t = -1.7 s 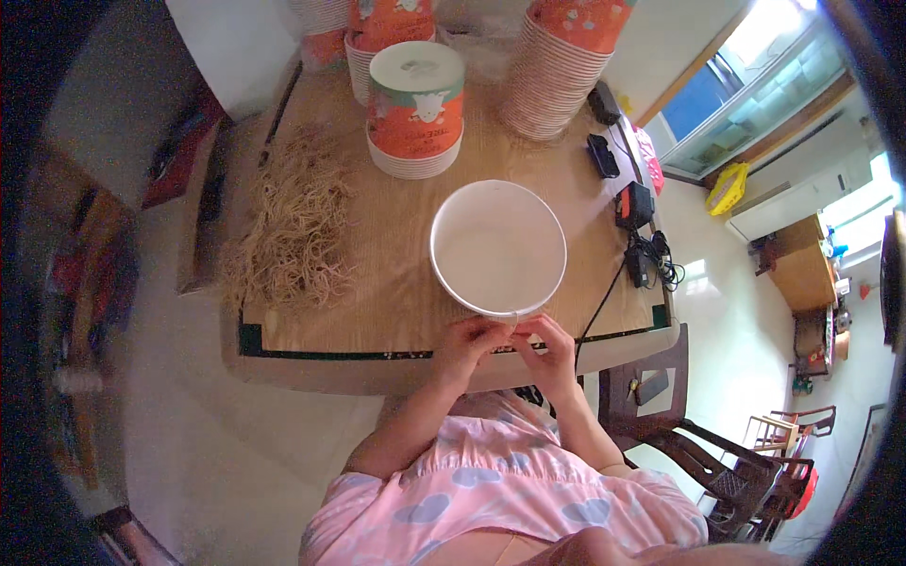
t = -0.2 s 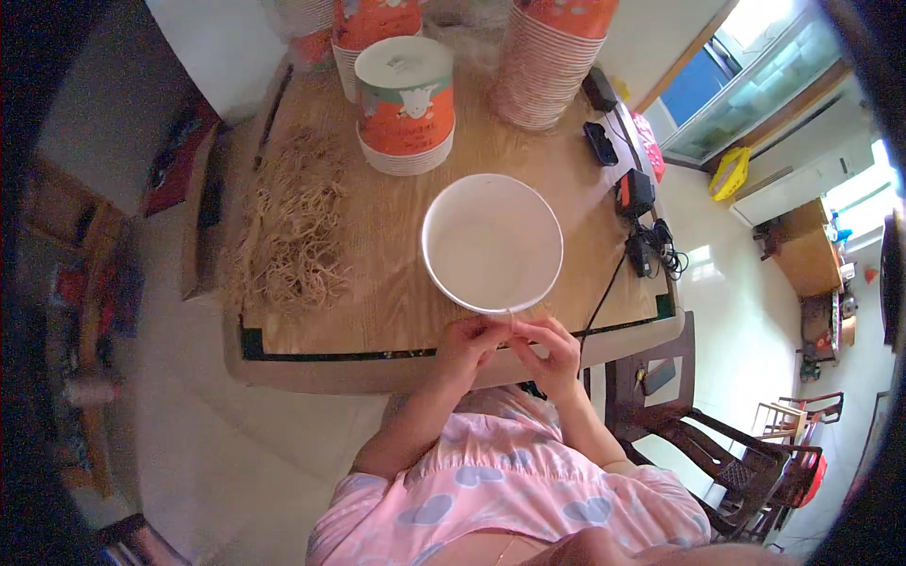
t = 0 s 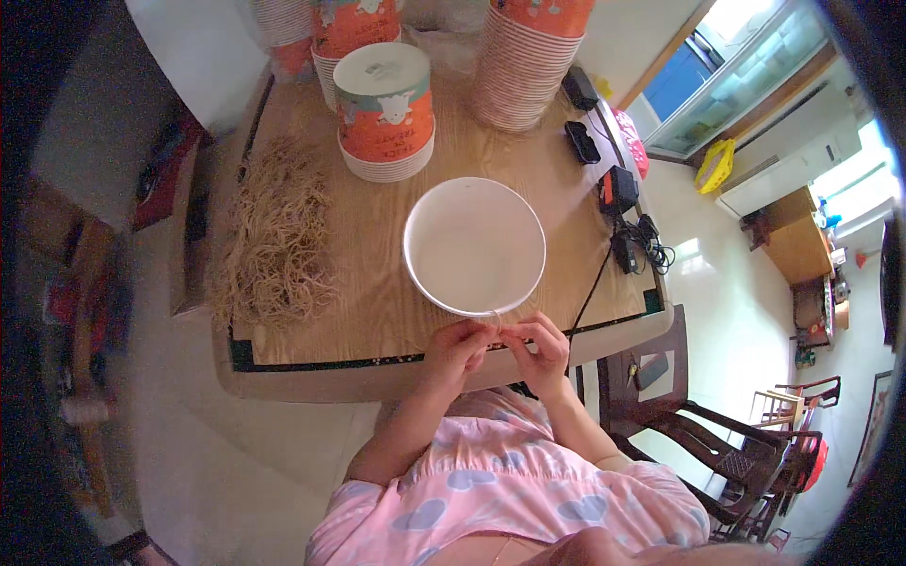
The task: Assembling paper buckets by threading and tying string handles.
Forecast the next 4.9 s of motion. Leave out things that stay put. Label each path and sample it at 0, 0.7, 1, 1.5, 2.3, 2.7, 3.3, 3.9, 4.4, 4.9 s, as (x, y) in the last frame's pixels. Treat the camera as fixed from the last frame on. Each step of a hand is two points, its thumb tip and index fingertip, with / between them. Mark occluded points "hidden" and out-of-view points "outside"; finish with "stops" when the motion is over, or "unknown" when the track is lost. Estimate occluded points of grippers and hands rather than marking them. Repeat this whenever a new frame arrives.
left hand: (490, 331)/(489, 339) (468, 322)/(466, 333) (492, 339)/(487, 342) (480, 331)/(474, 327) (481, 340)/(484, 327) (476, 333)/(485, 325) (490, 333)/(492, 329) (488, 330)/(482, 328) (482, 333)/(476, 330) (485, 343)/(477, 331)
right hand: (505, 337)/(508, 330) (503, 323)/(502, 328) (499, 327)/(500, 328) (504, 318)/(501, 325) (498, 323)/(499, 323) (507, 320)/(508, 319) (500, 321)/(500, 320) (493, 334)/(500, 330) (495, 329)/(504, 326) (490, 337)/(499, 330)

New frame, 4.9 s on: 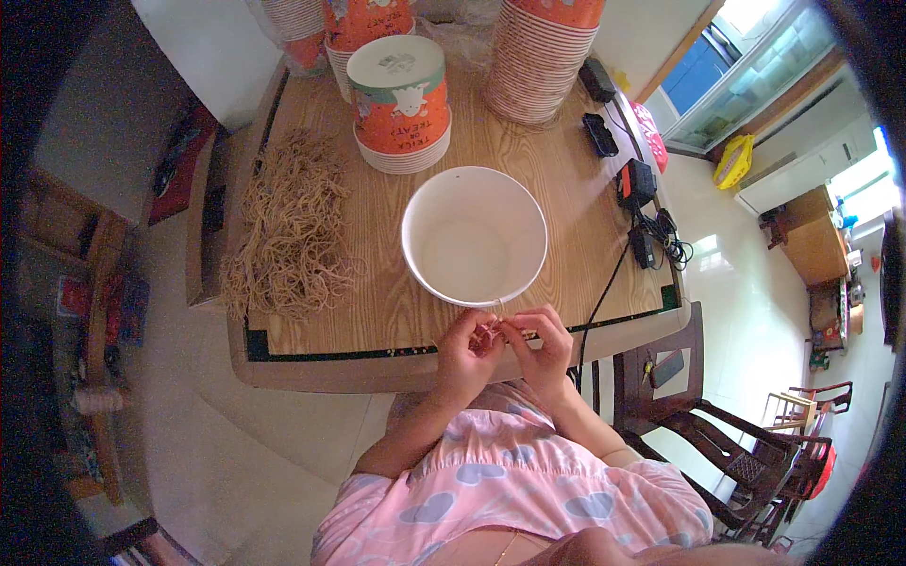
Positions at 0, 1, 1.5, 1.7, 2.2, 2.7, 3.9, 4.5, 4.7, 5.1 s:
left hand: (500, 335)/(493, 323) (500, 327)/(494, 321) (499, 328)/(500, 322) (491, 322)/(501, 320) (484, 322)/(498, 316) (491, 322)/(501, 316) (490, 323)/(495, 318) (490, 337)/(494, 321) stops
right hand: (506, 329)/(514, 323) (514, 322)/(522, 317) (514, 321)/(522, 318) (515, 321)/(520, 314) (513, 324)/(508, 313) (512, 329)/(507, 313) (503, 322)/(508, 309) (494, 328)/(491, 326) (496, 329)/(492, 327) (498, 327)/(495, 318)

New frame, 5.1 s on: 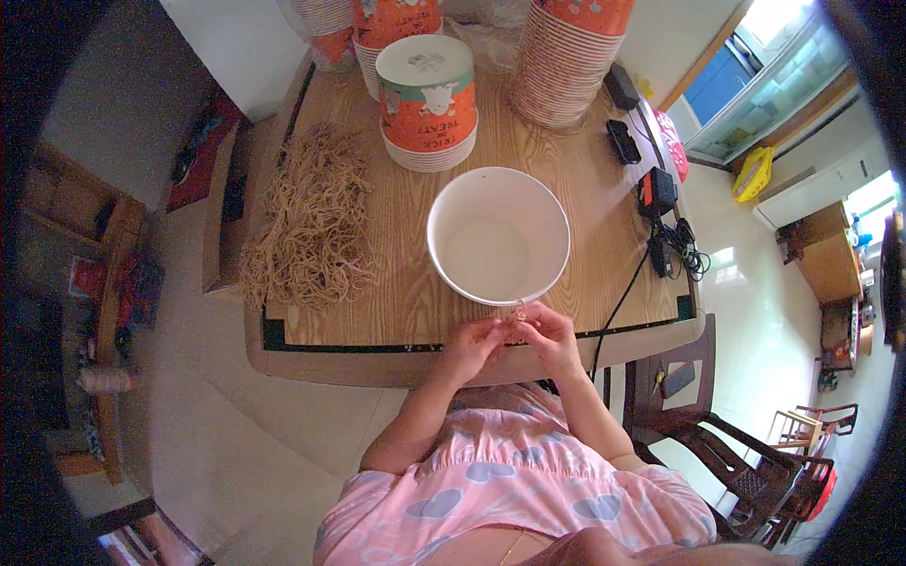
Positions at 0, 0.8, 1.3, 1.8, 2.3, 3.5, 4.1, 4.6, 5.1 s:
left hand: (511, 337)/(511, 336) (504, 324)/(503, 316) (510, 336)/(512, 326) (506, 308)/(512, 305) (505, 311)/(509, 311) (504, 310)/(505, 299) (512, 314)/(508, 304) stops
right hand: (516, 328)/(512, 319) (516, 326)/(521, 321) (517, 322)/(518, 318) (515, 331)/(516, 330) (534, 318)/(536, 312) (528, 305)/(522, 303) (525, 313)/(524, 308) stops

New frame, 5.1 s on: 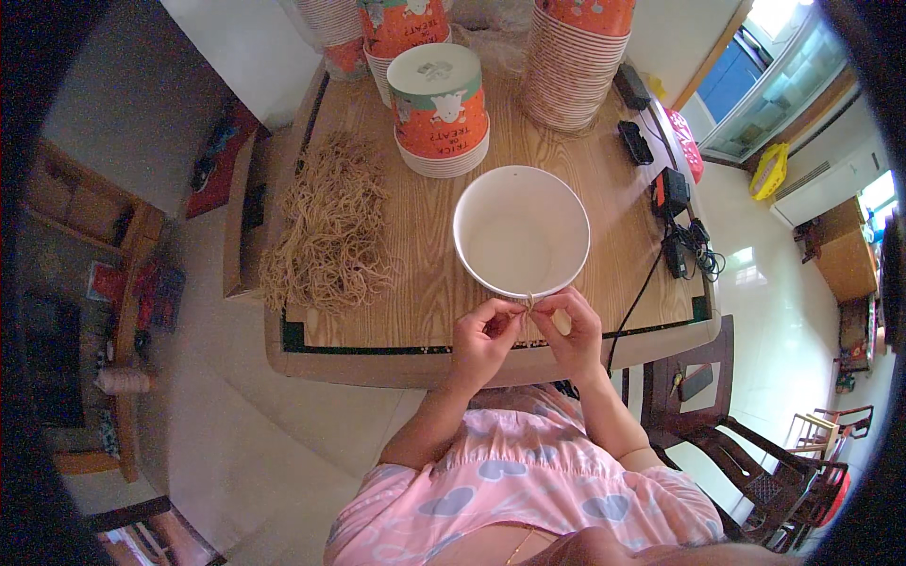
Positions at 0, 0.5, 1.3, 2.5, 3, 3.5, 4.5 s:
right hand: (535, 317)/(542, 306) (538, 316)/(546, 309) (541, 313)/(546, 304) (534, 310)/(533, 309) (524, 322)/(526, 310) (527, 319)/(526, 317) (527, 321)/(528, 319)

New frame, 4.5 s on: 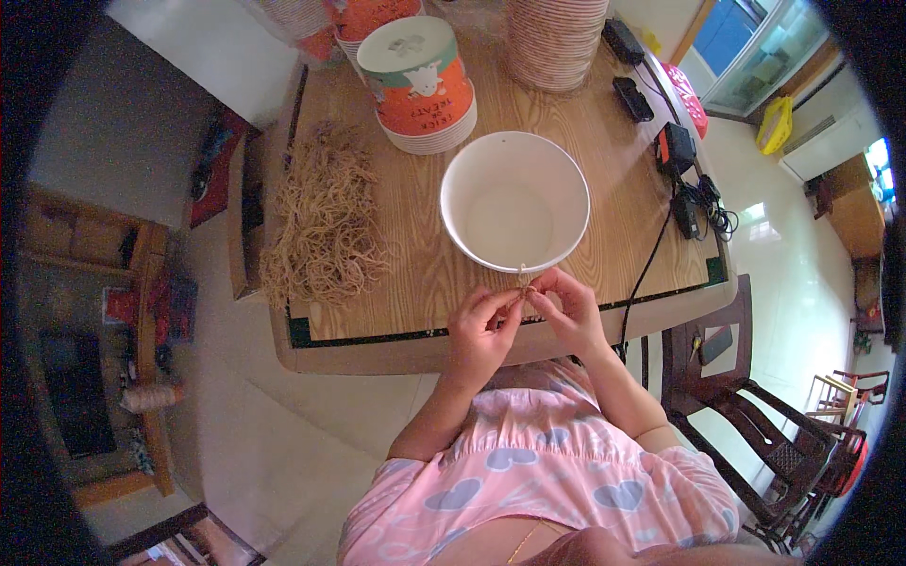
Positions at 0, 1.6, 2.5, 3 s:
left hand: (517, 303)/(513, 294) (519, 298)/(516, 285) (523, 286)/(522, 279) (520, 282)/(519, 277)

